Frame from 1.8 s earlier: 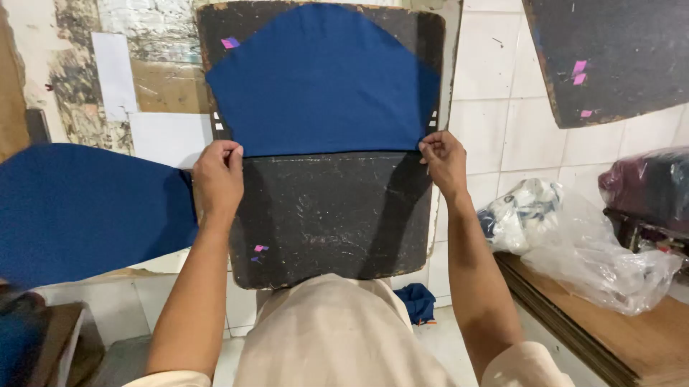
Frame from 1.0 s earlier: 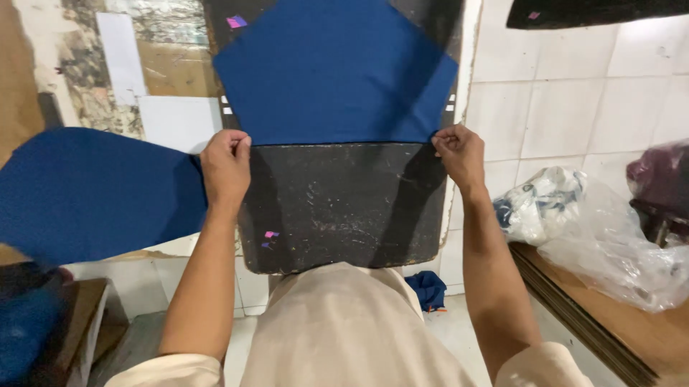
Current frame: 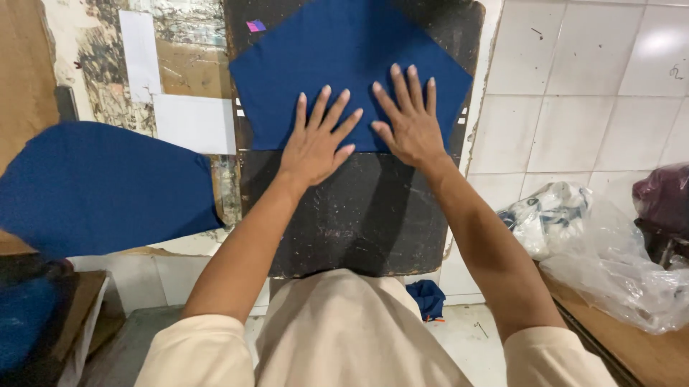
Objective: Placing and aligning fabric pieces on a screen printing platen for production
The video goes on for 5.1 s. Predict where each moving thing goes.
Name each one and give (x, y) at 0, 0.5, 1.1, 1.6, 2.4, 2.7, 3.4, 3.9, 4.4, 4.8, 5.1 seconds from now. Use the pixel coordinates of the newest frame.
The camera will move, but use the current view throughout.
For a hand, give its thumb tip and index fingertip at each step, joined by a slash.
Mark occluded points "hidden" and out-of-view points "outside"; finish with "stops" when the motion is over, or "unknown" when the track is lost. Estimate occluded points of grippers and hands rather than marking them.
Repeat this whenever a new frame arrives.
blue fabric sleeve piece: (105, 189) (105, 189) (105, 189) (105, 189) (105, 189) (99, 186) (102, 184) (101, 183) (30, 199) (187, 279) (324, 328)
left hand: (354, 148)/(362, 110) (322, 174)/(312, 134) (300, 93)/(266, 52) (221, 254)/(192, 233) (202, 250)/(194, 244) (198, 229)/(192, 225) (194, 224)/(194, 224) (154, 211)/(154, 208) outside outside outside
right hand: (371, 123)/(374, 83) (385, 174)/(393, 139) (404, 110)/(439, 79) (473, 248)/(490, 246) (445, 300)/(446, 288) (415, 325)/(414, 320) (331, 307)/(343, 297) (352, 300)/(363, 292) (419, 271)/(426, 258) (433, 281)/(455, 256) outside

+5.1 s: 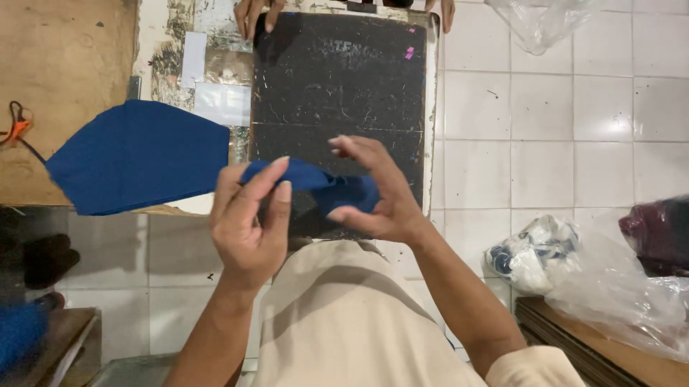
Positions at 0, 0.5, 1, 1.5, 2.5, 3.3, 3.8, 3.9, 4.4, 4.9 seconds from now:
blue fabric sleeve piece: (318, 185) (292, 169) (322, 98) (347, 13) (343, 83) (338, 75) (340, 85) stops
left hand: (278, 184)/(281, 160) (230, 146)/(219, 109) (232, 41)/(236, 41) (254, 22)/(256, 19) (266, 58)/(259, 60) (269, 95)/(270, 93) (269, 107)/(269, 105) stops
right hand: (326, 219)/(340, 137) (348, 202)/(346, 196) (409, 103)/(411, 95) (439, 39)/(434, 36) (419, 69)/(424, 65) (408, 109)/(410, 107) (410, 121)/(412, 119) (411, 123)/(413, 121) stops

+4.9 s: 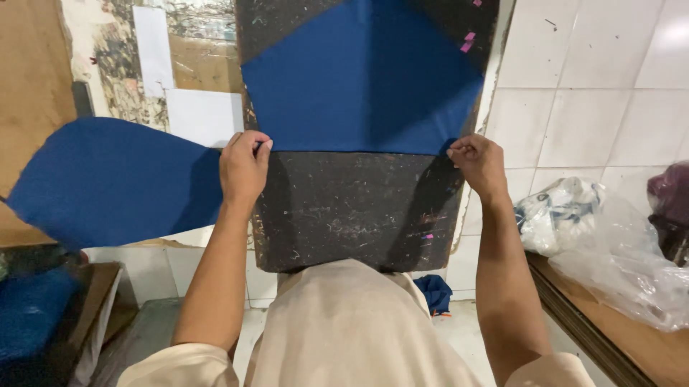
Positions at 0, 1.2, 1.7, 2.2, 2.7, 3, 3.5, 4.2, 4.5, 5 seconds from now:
blue fabric sleeve piece: (362, 80) (364, 85) (346, 77) (346, 77) hidden hidden hidden hidden hidden hidden
blue fabric sleeve piece: (114, 183) (114, 183) (114, 183) (114, 183) (114, 183) (114, 183) (111, 184) outside (144, 310) (327, 363)
left hand: (268, 144)/(266, 142) (318, 124)/(275, 87) (303, 161)/(274, 128) (200, 266)/(185, 255) (210, 230)/(207, 218) (208, 225)/(200, 222) (206, 225)/(202, 223) outside (248, 384)/(247, 374) outside/(303, 380)
right hand: (449, 154)/(453, 148) (436, 103)/(471, 69) (410, 162)/(435, 129) (417, 303)/(421, 307) (436, 291)/(441, 274) (408, 318)/(409, 312) (348, 298)/(357, 288) (422, 307)/(431, 298) (425, 315)/(444, 284) outside

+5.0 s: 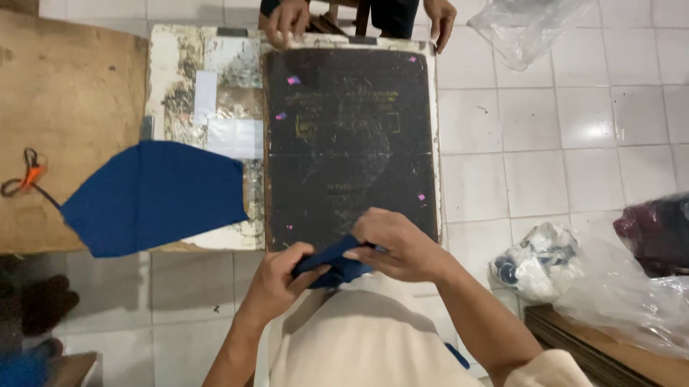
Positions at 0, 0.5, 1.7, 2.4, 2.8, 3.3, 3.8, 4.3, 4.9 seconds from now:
blue fabric sleeve piece: (336, 260) (354, 176) (345, 92) stops
left hand: (323, 272)/(317, 260) (263, 177)/(263, 176) (287, 123)/(269, 109) (263, 91)/(258, 93) (281, 133)/(277, 126) (279, 138)/(274, 128) (275, 141)/(272, 133) (274, 147)/(270, 139) (277, 132)/(273, 124)
right hand: (342, 253)/(364, 257) (462, 145)/(461, 147) (417, 119)/(426, 107) (434, 96)/(435, 96) (417, 127)/(422, 129) (419, 136)/(423, 135) (419, 138)/(422, 137) (418, 143)/(420, 140) (419, 145)/(423, 146)

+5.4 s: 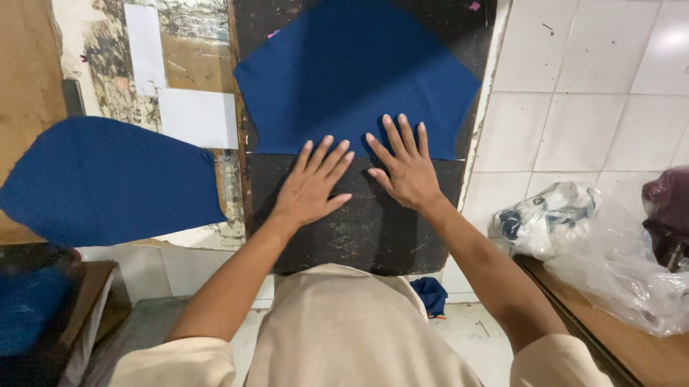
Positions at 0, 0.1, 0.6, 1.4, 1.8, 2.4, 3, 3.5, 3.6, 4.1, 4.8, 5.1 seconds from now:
blue fabric sleeve piece: (357, 86) (359, 82) (356, 81) (352, 102) (352, 102) hidden hidden hidden hidden hidden hidden hidden
blue fabric sleeve piece: (112, 181) (112, 181) (112, 181) (112, 181) (112, 181) (112, 181) (112, 181) (107, 178) (108, 179) (120, 171) (126, 264) (239, 289)
left hand: (352, 197)/(353, 153) (321, 187)/(318, 138) (325, 109)/(308, 62) (306, 163)/(291, 123) (214, 283)/(195, 262) (247, 282)/(246, 277) (190, 236)/(185, 229) (199, 153)/(194, 159) (191, 156)/(188, 162) (97, 212)/(102, 208) outside outside
right hand: (370, 167)/(365, 134) (377, 170)/(375, 135) (367, 127)/(360, 90) (543, 217)/(544, 210) (414, 315)/(416, 307) (437, 284)/(441, 275) (367, 298)/(374, 289) (334, 311)/(346, 301) (337, 317)/(347, 310) (364, 297)/(367, 285) (421, 275)/(429, 259) (429, 282)/(444, 260)

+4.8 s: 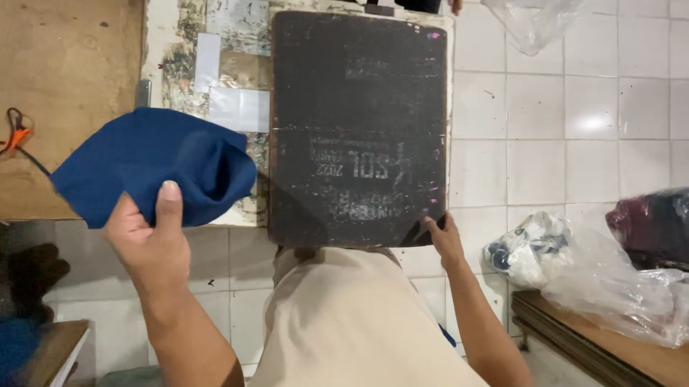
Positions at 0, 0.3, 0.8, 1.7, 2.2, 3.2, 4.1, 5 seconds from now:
blue fabric sleeve piece: (188, 172) (279, 205) (330, 203) (346, 164) (348, 148) (363, 78) (361, 77) (357, 74)
left hand: (165, 181)/(169, 178) (266, 209)/(272, 214) (291, 199)/(303, 201) (278, 119)/(282, 124) (287, 90)/(292, 98) (291, 56)/(282, 61) (271, 50)/(265, 54) (288, 96)/(288, 93)
right hand: (427, 217)/(432, 208) (435, 210)/(444, 206) (393, 177)/(354, 185) (437, 142)/(384, 153) (416, 144)/(414, 136) (439, 70)/(440, 77) (446, 66)/(457, 67) (429, 113)/(432, 113)

